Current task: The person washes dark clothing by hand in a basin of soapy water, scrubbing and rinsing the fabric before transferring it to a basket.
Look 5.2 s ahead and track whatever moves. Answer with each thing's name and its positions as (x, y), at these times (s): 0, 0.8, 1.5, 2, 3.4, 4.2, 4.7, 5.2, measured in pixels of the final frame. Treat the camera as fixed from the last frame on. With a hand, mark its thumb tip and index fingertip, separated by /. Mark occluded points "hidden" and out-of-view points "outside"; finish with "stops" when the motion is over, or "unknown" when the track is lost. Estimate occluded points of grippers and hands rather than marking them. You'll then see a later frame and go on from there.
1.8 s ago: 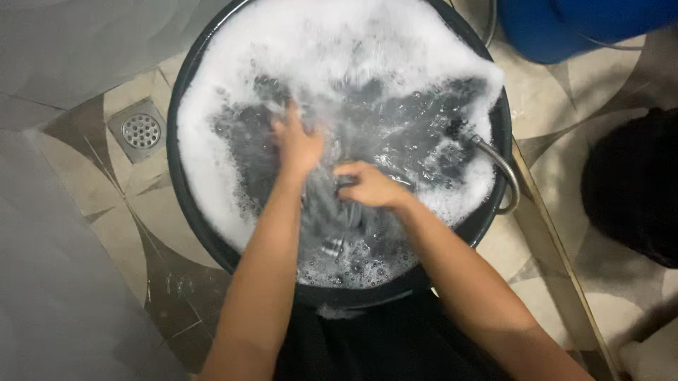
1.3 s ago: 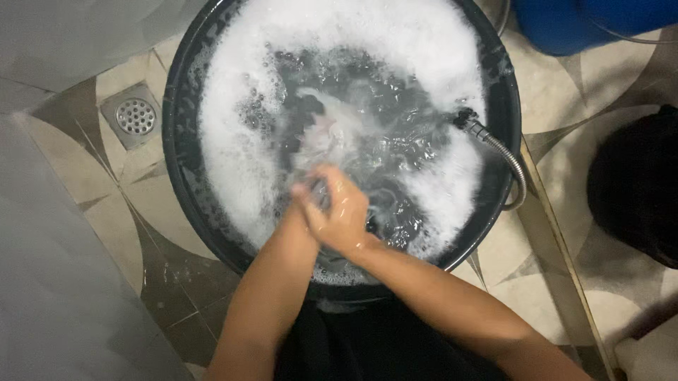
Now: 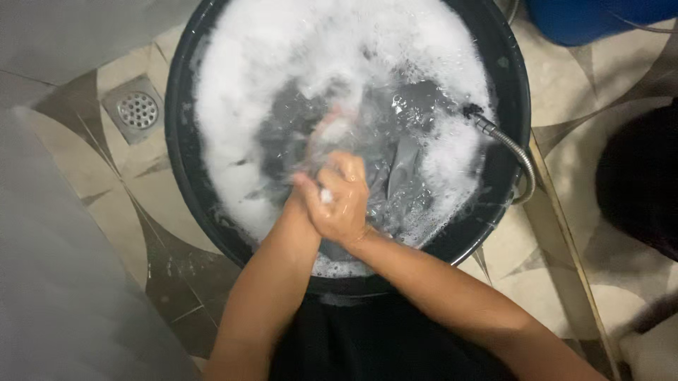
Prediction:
grey garment with white stripes: (355, 164) (389, 162) (351, 162) (351, 142) (347, 147) (340, 142) (429, 111) (512, 44)
left hand: (337, 120)/(349, 117) (350, 245)/(343, 204) (341, 130)/(354, 128) (320, 133)/(309, 107) (323, 105)/(335, 106) (321, 172)/(315, 156) (350, 112)/(316, 37) outside
right hand: (317, 175)/(320, 163) (358, 150)/(365, 112) (333, 146)/(338, 152) (372, 141)/(386, 143) (363, 92)/(354, 88) (349, 191)/(352, 171) (654, 102)/(632, 67) unknown

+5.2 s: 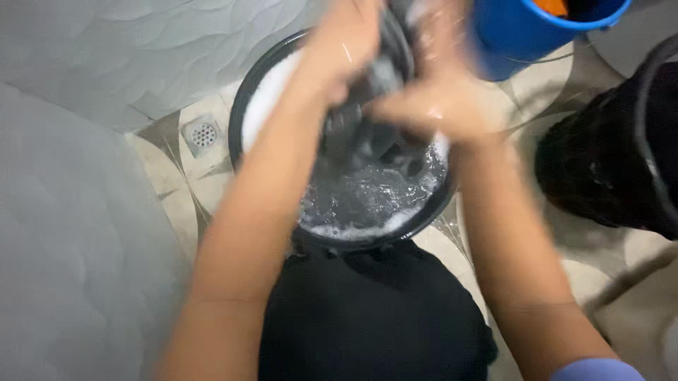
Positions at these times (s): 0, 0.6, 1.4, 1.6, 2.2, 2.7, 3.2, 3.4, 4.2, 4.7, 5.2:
grey garment with white stripes: (371, 95) (333, 193) (453, 17) (447, 26) (368, 80) (362, 101) (366, 172) (433, 107) (589, 80) outside outside
chrome hand sprayer with hose: (427, 129) (427, 129) (427, 129) (427, 129) (427, 129) (427, 129) (427, 129) (421, 136) (404, 154) (394, 164) (387, 160)
left hand: outside (328, 211)/(319, 187) (343, 51)/(349, 42) outside (288, 21)/(333, 18) (393, 35)/(391, 58) (395, 130)/(373, 121) (355, 104)/(366, 119) (338, 167)/(331, 171) (271, 272)/(253, 246) (263, 270)/(236, 238)

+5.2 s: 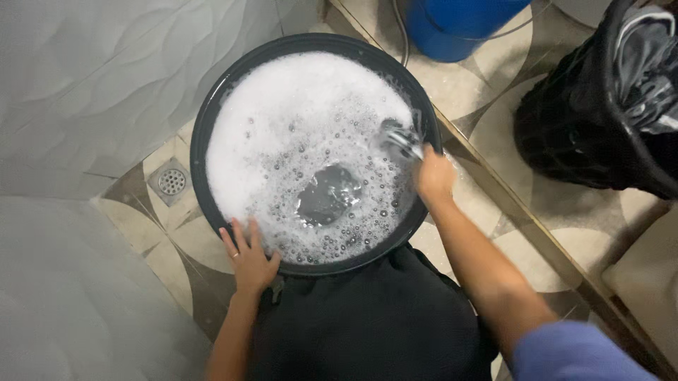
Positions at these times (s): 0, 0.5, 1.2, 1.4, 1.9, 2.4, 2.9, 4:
round black plastic basin: (316, 155) (342, 142) (329, 160) (327, 157) (321, 152) (318, 143) (317, 156) (310, 140)
chrome hand sprayer with hose: (403, 141) (474, 193) (506, 169) (505, 174) (494, 169) (496, 149) (507, 146) (539, 90)
left hand: (278, 251)/(251, 220) (279, 223)/(261, 220) (237, 220)/(238, 219) (238, 224)/(240, 224) (227, 230)/(229, 226) (216, 219)/(221, 222) (212, 222)/(213, 223) (192, 189)/(183, 188)
right hand: (417, 163)/(426, 153) (451, 206)/(447, 207) (470, 189)/(465, 201) (472, 193)/(466, 205) (460, 186)/(454, 193) (462, 169)/(455, 178) (469, 166)/(461, 172) (492, 95)/(480, 108)

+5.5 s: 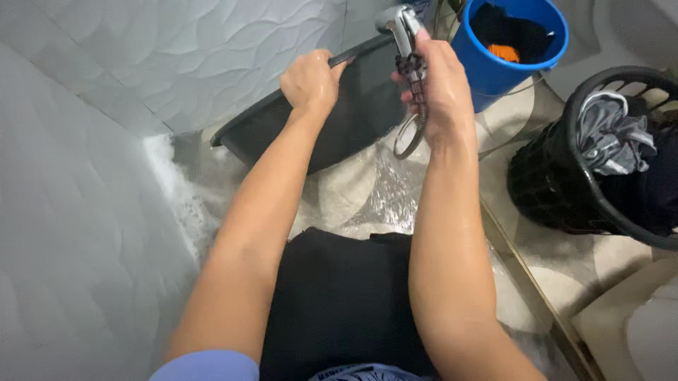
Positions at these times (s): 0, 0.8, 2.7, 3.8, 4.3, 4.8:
round black plastic basin: (323, 106) (305, 83) (309, 77) (337, 125) (351, 114) (326, 116)
chrome hand sprayer with hose: (407, 44) (427, 59) (448, 58) (365, 110) (342, 47) (383, 50)
left hand: (342, 64)/(329, 66) (279, 2)/(267, 7) (342, 51)/(322, 49) (313, 104)/(308, 113) (267, 105)/(261, 93) (279, 58)/(285, 45)
right hand: (425, 34)/(410, 51) (434, 47)/(428, 53) (468, 29)/(461, 32) (374, 98)/(376, 110) (352, 35)/(348, 37) (383, 42)/(385, 43)

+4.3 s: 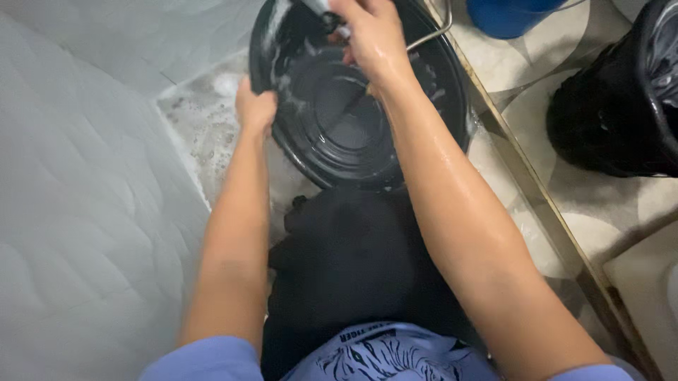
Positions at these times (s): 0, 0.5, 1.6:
round black plastic basin: (360, 90) (331, 98) (323, 95)
chrome hand sprayer with hose: (326, 15) (377, 8) (344, 69)
left hand: (269, 96)/(263, 84) (270, 42)/(274, 26) (260, 74)/(257, 31)
right hand: outside/(332, 2) outside (363, 58)/(359, 75)

